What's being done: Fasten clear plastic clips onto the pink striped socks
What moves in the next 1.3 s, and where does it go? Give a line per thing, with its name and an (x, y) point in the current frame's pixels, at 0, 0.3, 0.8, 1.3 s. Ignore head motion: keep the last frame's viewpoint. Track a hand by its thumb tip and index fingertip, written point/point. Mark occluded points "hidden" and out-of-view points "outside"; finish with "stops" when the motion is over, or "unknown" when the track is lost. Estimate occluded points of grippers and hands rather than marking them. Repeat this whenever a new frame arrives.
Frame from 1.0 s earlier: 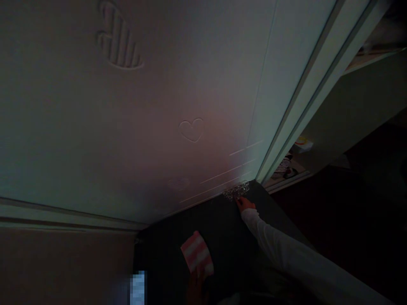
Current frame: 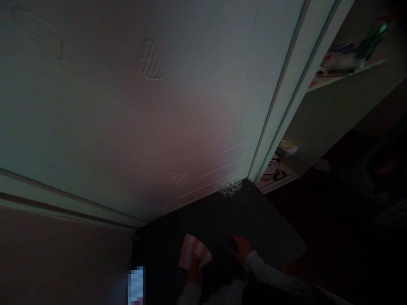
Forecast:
pink and white striped cloth (sock): (202, 253) (206, 255) (199, 236) (204, 250)
right hand: (230, 249)/(228, 236) (215, 257)/(214, 249) (216, 230)/(209, 223) (228, 261)/(222, 254)

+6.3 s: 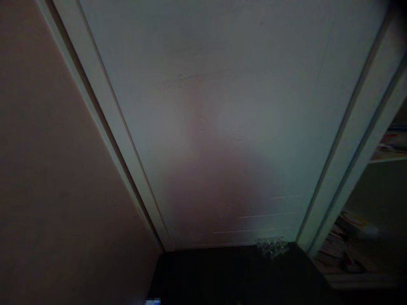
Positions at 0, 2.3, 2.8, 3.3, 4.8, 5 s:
small clear plastic clip: hidden hidden hidden outside (218, 304) outside

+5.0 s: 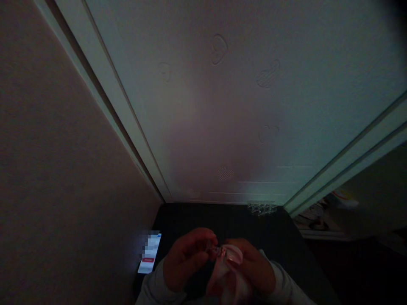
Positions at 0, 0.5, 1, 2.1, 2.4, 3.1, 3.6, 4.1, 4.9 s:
pink and white striped cloth (sock): (228, 274) (230, 263) (235, 264) (226, 282) (228, 285) (228, 273) (221, 275) (222, 275) (226, 284)
small clear plastic clip: (215, 250) (215, 246) (221, 253) (213, 261) (213, 267) (212, 255) (207, 264) (209, 261) (211, 261)
left hand: (208, 256)/(216, 237) (209, 244)/(212, 229) (220, 244)/(214, 246) (212, 265)/(215, 251) (209, 275)/(216, 255) (201, 243)/(208, 249) (206, 251)/(206, 259) (207, 262)/(209, 251) (205, 270)/(212, 250)
right hand: (225, 255)/(222, 270) (225, 255)/(218, 258) (238, 265)/(228, 250) (229, 267)/(215, 266) (223, 271)/(217, 282) (229, 270)/(217, 266) (225, 276)/(212, 270) (219, 266)/(216, 275) (221, 267)/(221, 269)

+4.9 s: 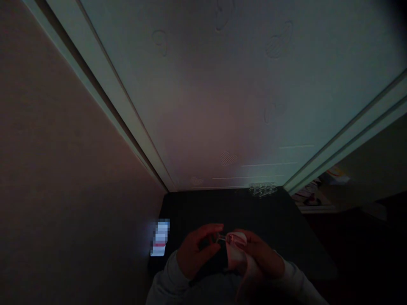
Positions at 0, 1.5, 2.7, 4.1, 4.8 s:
pink and white striped cloth (sock): (238, 256) (240, 238) (254, 249) (244, 257) (252, 260)
small clear plastic clip: (223, 238) (227, 229) (243, 233) (229, 246) (233, 246)
left hand: (218, 247)/(222, 229) (224, 224)/(225, 222) (241, 235)/(245, 228) (227, 248)/(226, 238) (231, 257)/(231, 241)
right hand: (233, 242)/(232, 244) (233, 233)/(233, 236) (252, 240)/(248, 242) (244, 247)/(242, 250) (242, 247)/(248, 250)

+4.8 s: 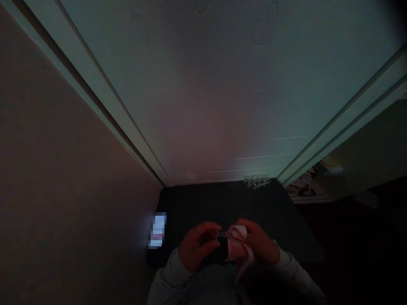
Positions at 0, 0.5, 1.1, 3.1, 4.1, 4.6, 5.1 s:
pink and white striped cloth (sock): (239, 247) (235, 232) (233, 230) (226, 237) stops
small clear plastic clip: (223, 234) (220, 235) (219, 232) (216, 222) (218, 229) (217, 229) (215, 233)
left hand: (219, 244)/(221, 230) (224, 245)/(218, 238) (224, 240)/(222, 223) (212, 225)/(214, 227) (220, 235)/(216, 224) (219, 235)/(218, 223) (220, 239)/(220, 227)
right hand: (230, 234)/(236, 237) (243, 217)/(233, 220) (250, 216)/(225, 220) (233, 219)/(222, 221) (222, 234)/(220, 242) (220, 234)/(215, 238) (225, 227)/(217, 233)

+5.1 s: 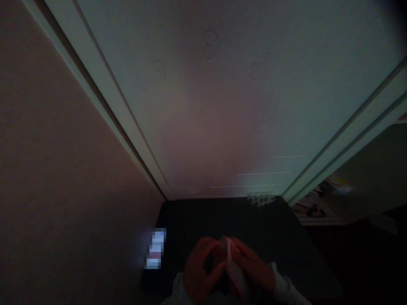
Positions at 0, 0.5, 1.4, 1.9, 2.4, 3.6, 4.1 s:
pink and white striped cloth (sock): (231, 263) (230, 261) hidden hidden (229, 253) (246, 276) (243, 273)
small clear plastic clip: (218, 254) (221, 265) hidden hidden (213, 256) (225, 265) (223, 263)
left hand: (223, 261)/(222, 248) (227, 267)/(227, 255) unknown

